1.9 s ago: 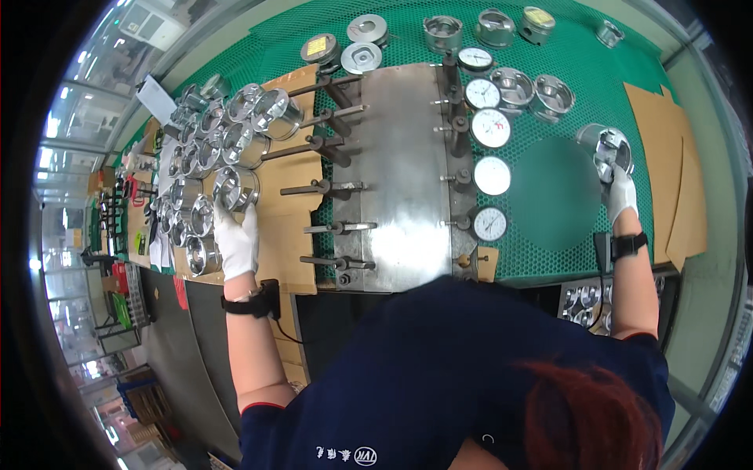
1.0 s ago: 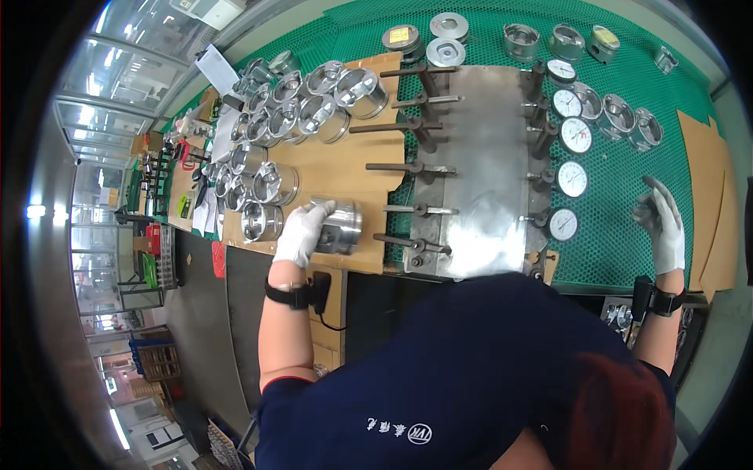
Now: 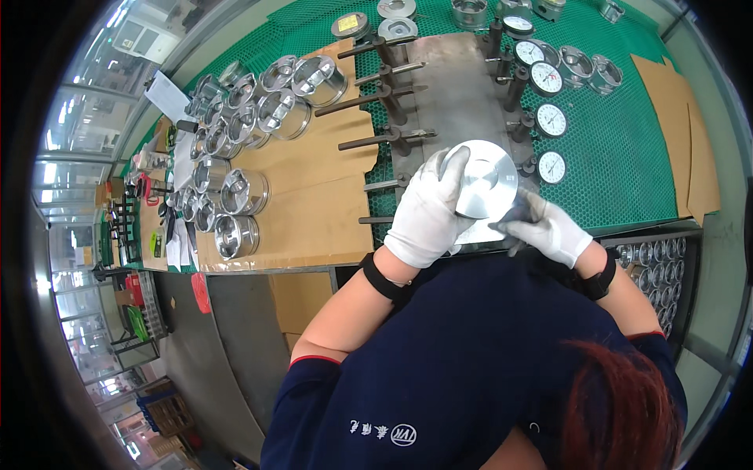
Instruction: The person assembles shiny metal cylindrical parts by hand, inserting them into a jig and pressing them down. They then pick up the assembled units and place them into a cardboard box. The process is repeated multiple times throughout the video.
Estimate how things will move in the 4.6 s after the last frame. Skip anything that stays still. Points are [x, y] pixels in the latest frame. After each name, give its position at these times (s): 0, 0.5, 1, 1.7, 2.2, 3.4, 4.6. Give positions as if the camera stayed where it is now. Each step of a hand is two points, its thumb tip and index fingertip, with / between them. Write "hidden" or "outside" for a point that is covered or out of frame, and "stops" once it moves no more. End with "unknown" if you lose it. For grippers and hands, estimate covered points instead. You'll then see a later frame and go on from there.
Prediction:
shiny metal piston: [480, 180] [482, 164] [485, 160] [636, 118] [626, 84] stops
shiny metal piston: [244, 192] [244, 192] [244, 192] [246, 184] [244, 196] [475, 187] [484, 160]
left hand: [479, 211]/[467, 151] [477, 195]/[467, 131] [479, 192]/[465, 133] [262, 176]/[228, 172] [259, 206]/[242, 201] [477, 223]/[470, 153] [481, 193]/[471, 131]
right hand: [504, 227]/[508, 181] [502, 222]/[507, 180] [501, 224]/[511, 180] [639, 126]/[631, 129] [633, 93]/[625, 101] [483, 217]/[477, 147] [499, 226]/[507, 181]

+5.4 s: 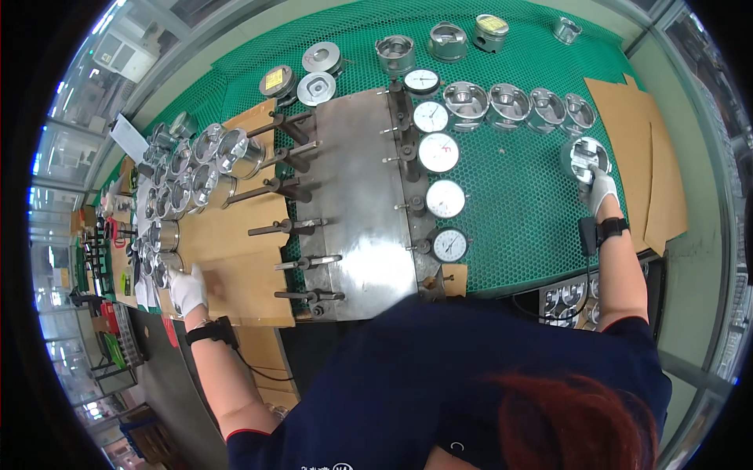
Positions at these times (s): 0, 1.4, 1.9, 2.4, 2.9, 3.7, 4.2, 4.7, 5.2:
shiny metal piston: [180, 289] [333, 308] [337, 284] [339, 277] [416, 333] [548, 155] stops
shiny metal piston: [164, 236] [164, 236] [164, 236] [164, 236] [164, 236] [164, 236] [164, 236] [166, 232] [181, 237]
shiny metal piston: [164, 270] [164, 270] [164, 270] [164, 270] [164, 270] [164, 270] [176, 269] [178, 266] [194, 274]
shiny metal piston: [146, 264] [146, 264] [146, 264] [146, 264] [146, 264] [146, 264] [147, 264] [151, 260] [166, 267]
left hand: [195, 265]/[170, 265] [354, 309]/[331, 256] [376, 278]/[353, 226] [375, 276]/[351, 221] [380, 328]/[401, 265] [281, 308]/[279, 291] [165, 264]/[156, 248] [167, 252]/[165, 236] [186, 254]/[180, 238]
right hand: [588, 163]/[584, 170] [376, 300]/[360, 235] [406, 295]/[418, 247] [399, 298]/[419, 249] [494, 261]/[470, 228] [567, 145]/[557, 154] [594, 226]/[589, 223] [583, 258]/[578, 254] [577, 259]/[572, 257]

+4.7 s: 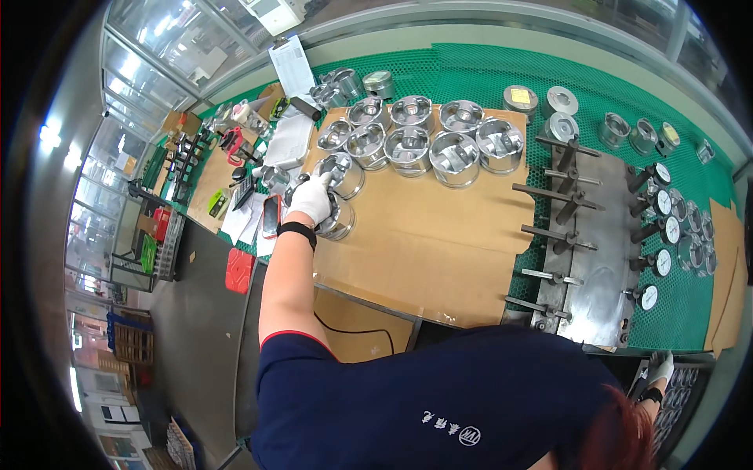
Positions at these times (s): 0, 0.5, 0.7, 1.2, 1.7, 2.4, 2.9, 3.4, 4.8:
shiny metal piston: [341, 175] [369, 189] [416, 207] [479, 230] stops
shiny metal piston: [334, 217] [367, 236] [414, 262] [474, 286] stops
shiny metal piston: [300, 194] [327, 211] [367, 232] [429, 252] stops
shiny metal piston: [334, 136] [334, 136] [334, 136] [334, 136] [340, 139] [325, 203] [317, 248] [486, 326] [612, 283]
shiny metal piston: [367, 145] [367, 145] [367, 145] [367, 145] [372, 148] [366, 230] [382, 254] stops
shiny metal piston: [368, 114] [368, 114] [368, 114] [368, 114] [373, 115] [370, 184] [389, 205] stops
left hand: [325, 196]/[329, 179] [362, 210]/[359, 190] [412, 239]/[410, 223] [430, 175]/[425, 149] [366, 131]/[367, 118] [356, 208]/[361, 190] [318, 226]/[302, 207] [457, 312]/[414, 250] [600, 309]/[616, 259]
right hand: [671, 349]/[666, 346] [669, 348]/[664, 347] [670, 340]/[664, 340] [663, 359]/[658, 358] [656, 379]/[652, 379] [657, 358]/[656, 357] [690, 303]/[691, 294] [630, 330]/[630, 288] [601, 335]/[609, 301]

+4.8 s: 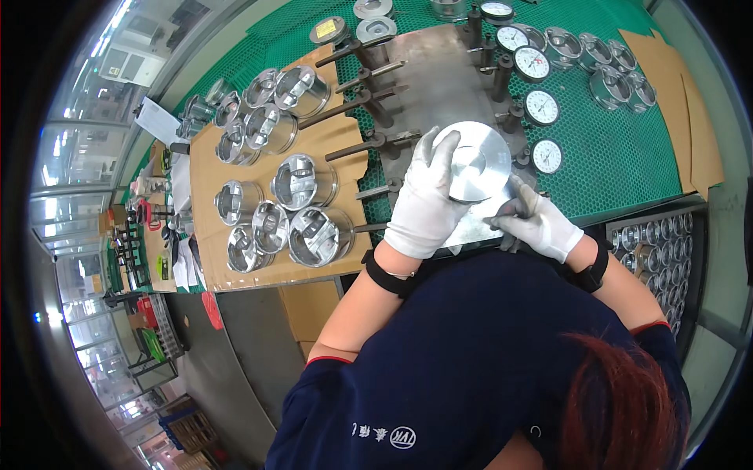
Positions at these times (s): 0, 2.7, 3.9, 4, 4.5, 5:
shiny metal piston: [320, 236] [464, 201] [471, 159] [471, 159] [485, 182] [625, 130]
shiny metal piston: [473, 162] [580, 81] stops
left hand: [478, 197]/[456, 133] [439, 216]/[448, 203] [476, 195]/[451, 129] [476, 195]/[451, 129] [465, 189]/[453, 154] [308, 200]/[281, 174]
right hand: [498, 225]/[504, 179] [488, 252]/[481, 140] [499, 226]/[502, 175] [498, 226]/[503, 175] [503, 221]/[511, 151] [638, 136]/[621, 142]

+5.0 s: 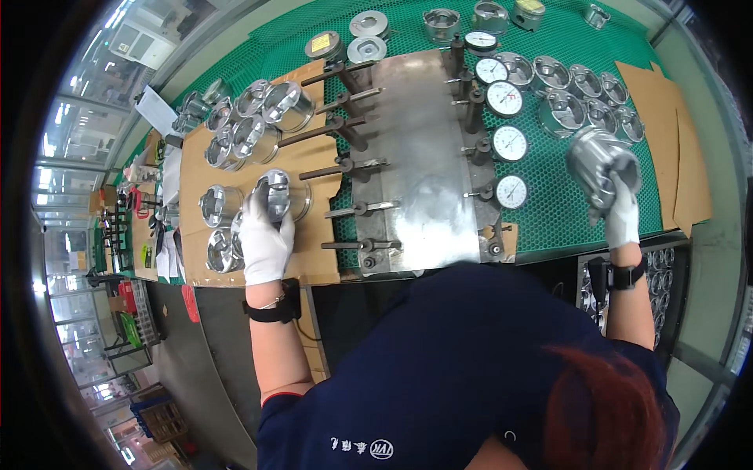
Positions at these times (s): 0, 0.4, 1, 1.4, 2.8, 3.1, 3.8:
shiny metal piston: [602, 167] [526, 122] [531, 109] stops
shiny metal piston: [244, 233] [260, 233] [309, 263] [418, 241] [425, 198] [425, 198] [601, 196]
left hand: [283, 212]/[261, 185] [278, 226]/[261, 228] [289, 252]/[309, 244] [385, 249]/[373, 211] [429, 223]/[419, 164] [427, 221]/[417, 164] [358, 189]/[339, 144]
right hand: [616, 173]/[598, 178] [531, 125]/[522, 139] [538, 178]/[524, 151] [442, 263]/[439, 175] [455, 252]/[471, 202] [453, 252]/[471, 204] [618, 195]/[588, 171]

